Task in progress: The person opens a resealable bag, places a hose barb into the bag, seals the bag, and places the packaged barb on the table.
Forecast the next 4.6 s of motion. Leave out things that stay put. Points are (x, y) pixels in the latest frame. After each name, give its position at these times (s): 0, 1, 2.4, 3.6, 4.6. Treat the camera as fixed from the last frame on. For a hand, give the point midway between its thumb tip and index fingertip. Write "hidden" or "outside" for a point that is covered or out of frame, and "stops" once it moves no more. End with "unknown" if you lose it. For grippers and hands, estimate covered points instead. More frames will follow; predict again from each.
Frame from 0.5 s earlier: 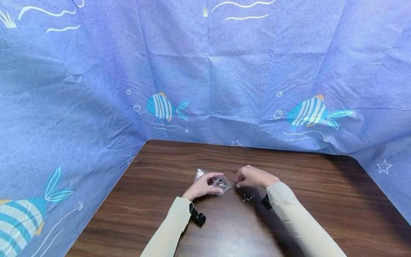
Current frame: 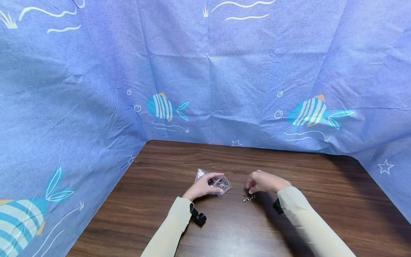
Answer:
small metal hose barb: (254, 196) (253, 196) (241, 186) (224, 179) hidden
right hand: (250, 193) (257, 200) (242, 187) (226, 182) (242, 191)

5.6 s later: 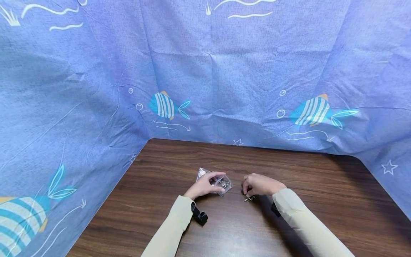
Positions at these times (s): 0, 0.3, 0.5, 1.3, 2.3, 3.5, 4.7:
small metal hose barb: (247, 195) (246, 195) (245, 193) (239, 185) (228, 178) hidden hidden
right hand: (247, 197) (247, 197) (247, 195) (241, 186) (228, 179) (236, 183) (254, 196)

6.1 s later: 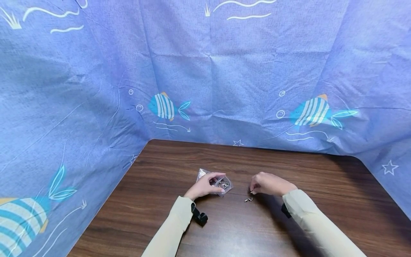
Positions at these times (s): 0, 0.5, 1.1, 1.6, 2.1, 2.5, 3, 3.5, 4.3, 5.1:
small metal hose barb: (252, 193) (246, 186) (238, 180) (233, 180) (229, 178) (226, 178) hidden hidden hidden hidden
right hand: (254, 195) (248, 188) (239, 182) (234, 181) (229, 179) (227, 179) (228, 180) (238, 185) (248, 199) (248, 203)

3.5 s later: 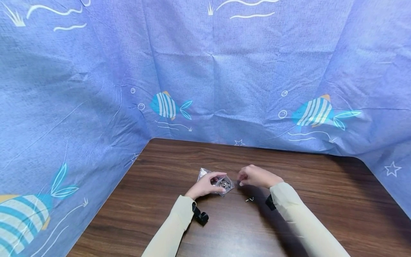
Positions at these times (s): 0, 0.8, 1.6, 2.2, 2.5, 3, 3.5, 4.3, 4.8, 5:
small metal hose barb: (247, 200) (247, 200) (247, 200) (247, 199) (247, 198) (245, 194) (240, 185) (231, 178) (227, 179) hidden
right hand: (240, 185) (249, 199) (249, 203) (249, 201) (248, 200) (247, 196) (242, 188) (233, 181) (229, 181) (228, 182)

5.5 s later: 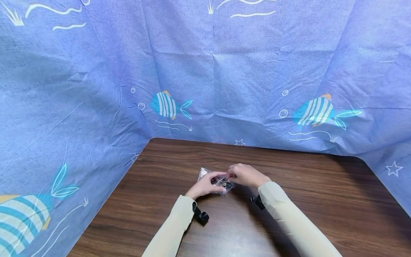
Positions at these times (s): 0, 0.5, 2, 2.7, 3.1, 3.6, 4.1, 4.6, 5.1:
small metal hose barb: (254, 198) (254, 198) (253, 198) (253, 198) (253, 197) (253, 198) (253, 196) (249, 189) (241, 184)
right hand: (229, 182) (236, 186) (255, 202) (255, 201) (256, 200) (255, 201) (256, 199) (251, 191) (243, 185)

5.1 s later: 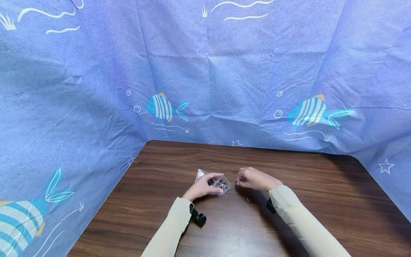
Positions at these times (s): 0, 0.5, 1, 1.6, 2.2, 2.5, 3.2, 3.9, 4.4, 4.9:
small metal hose barb: (238, 184) (230, 181) (226, 180) hidden hidden hidden hidden hidden hidden hidden
small metal hose barb: (248, 200) (248, 200) (248, 200) (248, 200) (248, 200) (248, 200) (247, 200) (247, 199) (243, 192) (236, 184)
right hand: (239, 185) (231, 183) (227, 182) (230, 185) (241, 194) (245, 198) (249, 203) (249, 202) (244, 194) (237, 185)

